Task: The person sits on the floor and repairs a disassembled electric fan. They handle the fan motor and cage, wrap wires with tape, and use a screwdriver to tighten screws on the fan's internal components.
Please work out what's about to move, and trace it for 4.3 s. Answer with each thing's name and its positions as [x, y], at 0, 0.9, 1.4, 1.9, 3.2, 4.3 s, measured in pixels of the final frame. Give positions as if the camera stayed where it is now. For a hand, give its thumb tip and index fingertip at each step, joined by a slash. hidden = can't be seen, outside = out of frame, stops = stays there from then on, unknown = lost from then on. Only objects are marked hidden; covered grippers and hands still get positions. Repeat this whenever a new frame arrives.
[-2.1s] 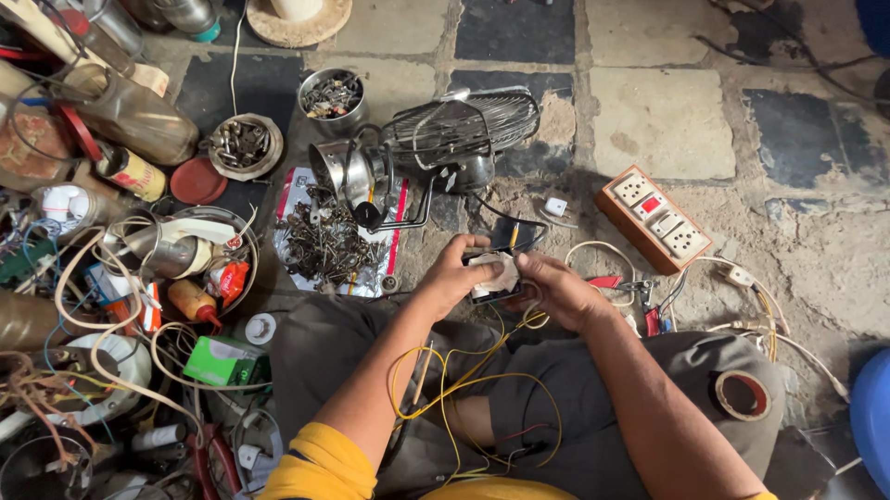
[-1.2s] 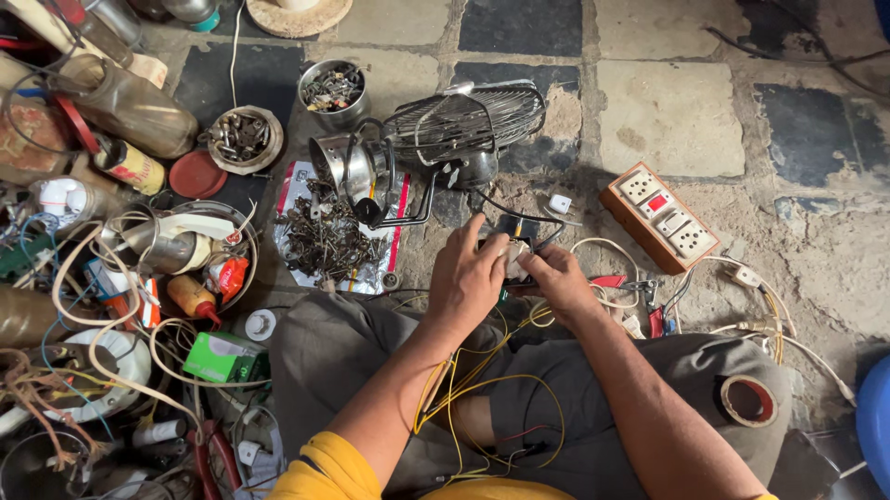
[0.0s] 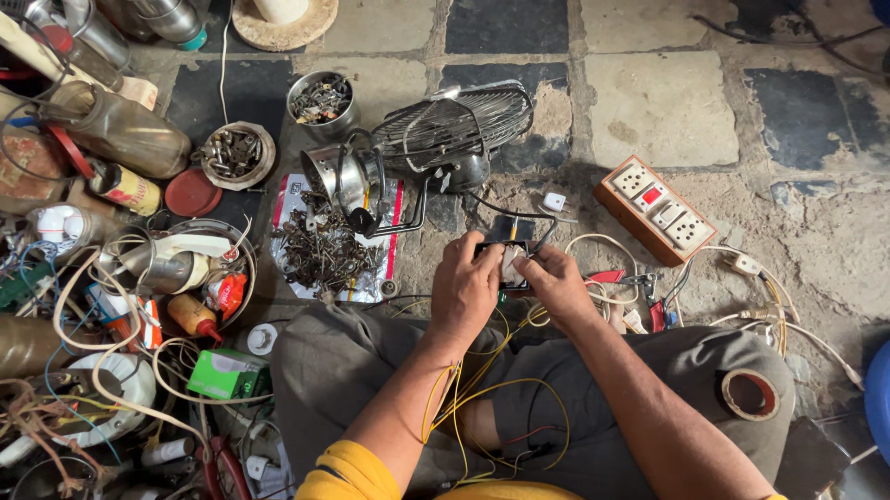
black table fan with wire cage: [449, 140] [449, 140] [449, 140] [449, 140] [443, 147] [474, 223]
small black switch box with beige lining: [506, 264] [503, 257] [504, 261] [489, 273] [447, 204] [478, 187]
left hand: [498, 261]/[497, 246] [492, 250]/[484, 233] [488, 254]/[488, 245] [475, 274]/[469, 255] [402, 219]/[399, 211] [482, 166]/[465, 167]
right hand: [519, 259]/[512, 252] [521, 252]/[514, 247] [521, 252]/[513, 250] [506, 264]/[503, 259] [453, 211]/[463, 184] [505, 200]/[500, 168]

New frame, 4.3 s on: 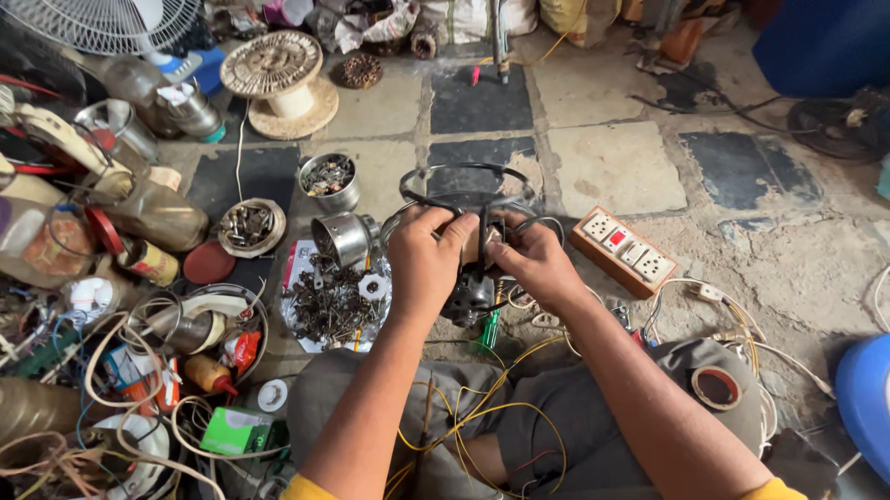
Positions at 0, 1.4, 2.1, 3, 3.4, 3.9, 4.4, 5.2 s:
black table fan with wire cage: [467, 264] [464, 249] [463, 246] [465, 241] [466, 241] [467, 238] [468, 240] [461, 234]
small black switch box with beige lining: [469, 236] [459, 211] [456, 211] [459, 201] [457, 197] [462, 202] [460, 199] [450, 195]
left hand: [471, 217]/[456, 219] [458, 180]/[454, 179] [461, 210]/[440, 177] [475, 197]/[463, 181] [473, 185]/[463, 179] [441, 169]/[464, 176] [469, 201]/[457, 180] [458, 198]/[446, 179]
right hand: [492, 246]/[486, 221] [481, 220]/[467, 191] [481, 216]/[474, 190] [481, 206]/[474, 194] [481, 202]/[477, 192] [485, 205]/[495, 188] [490, 204]/[495, 190] [566, 335]/[566, 327]

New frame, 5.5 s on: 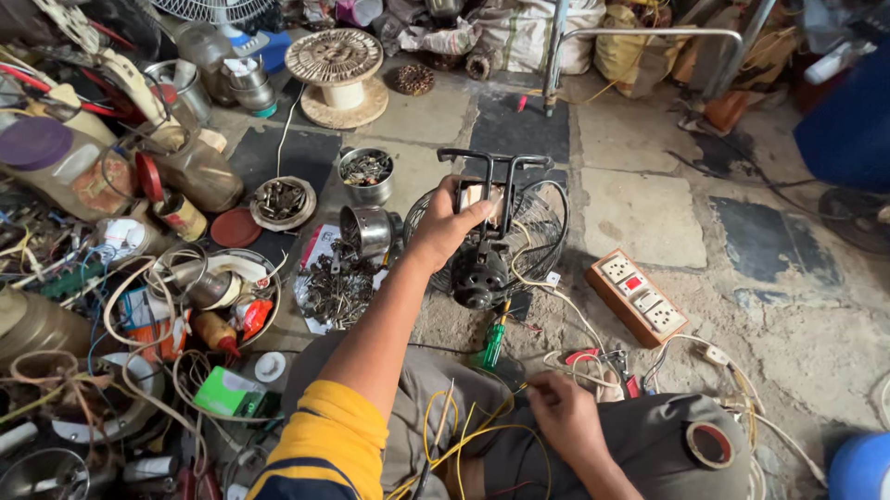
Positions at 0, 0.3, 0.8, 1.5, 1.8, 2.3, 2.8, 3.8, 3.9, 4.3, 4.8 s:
black rectangular cover plate: [516, 304] [516, 304] [516, 304] [524, 319] [526, 319] [553, 271] [519, 221] [539, 242] [546, 247] [547, 243] [533, 225]
left hand: [486, 205]/[478, 188] [489, 209]/[481, 189] [494, 206]/[484, 185] [491, 210]/[482, 185] [490, 212]/[483, 188] [498, 212]/[493, 187] [501, 209]/[498, 182] stops
right hand: [531, 396]/[532, 383] [511, 419]/[509, 408] [520, 406]/[523, 398] [527, 298]/[540, 296] [537, 287]/[537, 301] [576, 281]/[592, 256] [544, 230]/[561, 197] [565, 235]/[563, 206] [571, 232]/[565, 214] [576, 242]/[575, 232] [557, 241]/[562, 235]

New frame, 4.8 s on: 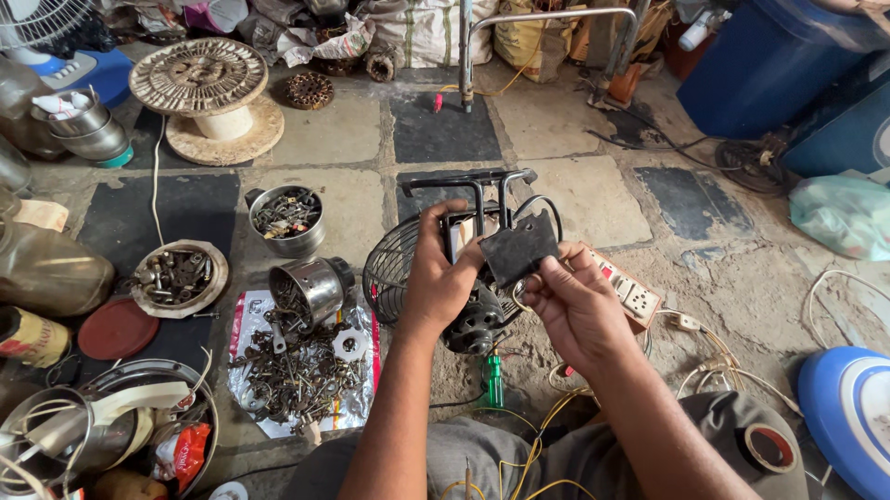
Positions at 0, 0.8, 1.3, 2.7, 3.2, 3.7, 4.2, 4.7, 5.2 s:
black rectangular cover plate: [520, 249] [483, 238] stops
left hand: [481, 242]/[465, 205] [468, 236]/[461, 205] [483, 242]/[460, 204] [450, 226]/[458, 208] [475, 244]/[456, 209] stops
right hand: [551, 261]/[552, 253] [517, 264]/[523, 262] [516, 256]/[517, 257] [517, 266]/[515, 274] [513, 256]/[510, 262] [517, 255]/[513, 263] [518, 259]/[512, 266] [513, 263]/[513, 269] [506, 263]/[511, 267]

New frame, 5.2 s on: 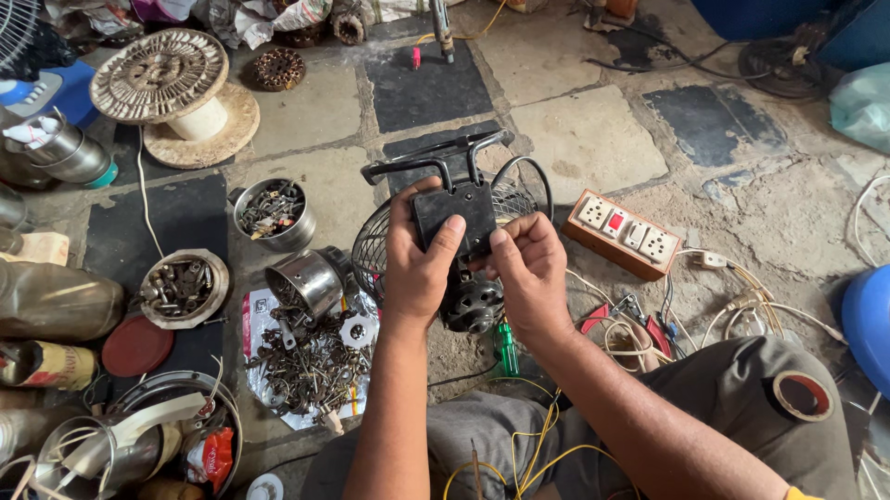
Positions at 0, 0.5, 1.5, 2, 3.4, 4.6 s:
black table fan with wire cage: [456, 261] [460, 263] [451, 258] [453, 257] [439, 246] [455, 253]
black rectangular cover plate: [453, 219] [460, 222] [462, 196] [454, 197] [374, 198] [435, 206]
cream power cord with plug: [587, 285] hidden hidden hidden [466, 245] [580, 233]
left hand: [457, 221]/[437, 182] [460, 224]/[445, 187] [443, 197]/[440, 174] [451, 194]/[431, 174] [363, 189]/[369, 176] [431, 200]/[425, 184]
right hand: [497, 232]/[504, 236] [489, 207]/[476, 210] [491, 175]/[480, 186] [478, 175]/[470, 183] [483, 268]/[485, 249] [492, 227]/[495, 203]

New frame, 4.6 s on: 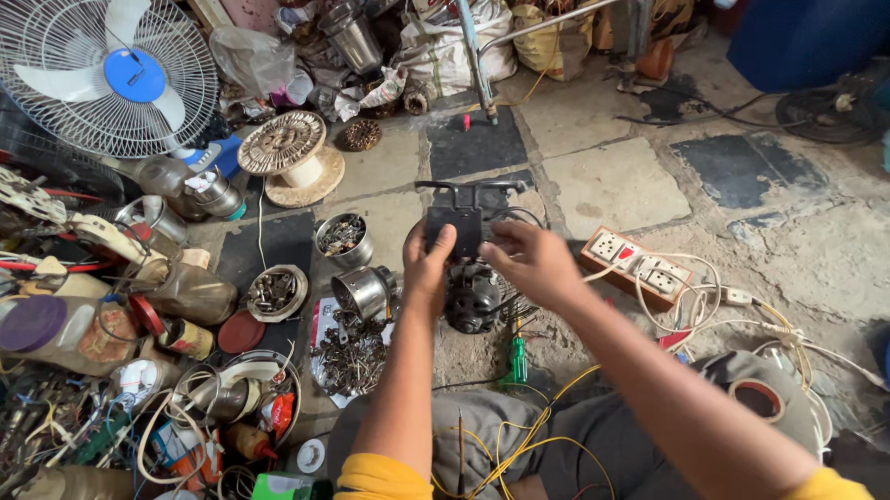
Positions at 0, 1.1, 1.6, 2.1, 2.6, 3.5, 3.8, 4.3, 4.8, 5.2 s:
black rectangular cover plate: [453, 232] [453, 220] [466, 230] [464, 228] [466, 225] [468, 223] [467, 224] [467, 221] [461, 216] [457, 212]
left hand: [449, 226]/[448, 216] [463, 218]/[453, 198] [475, 227]/[465, 205] [476, 226]/[466, 206] [485, 228]/[471, 205] [486, 225]/[473, 203] [485, 227]/[473, 202] [482, 226]/[471, 201] [478, 221]/[461, 195] [473, 217]/[458, 193]
right hand: [493, 247]/[501, 230] [511, 293]/[507, 287] [476, 376]/[465, 360] [487, 395]/[484, 385] [477, 213]/[478, 205] [478, 212]/[482, 204] [478, 212]/[481, 202] [482, 212]/[484, 207] [498, 214]/[485, 207] [487, 219]/[487, 215]

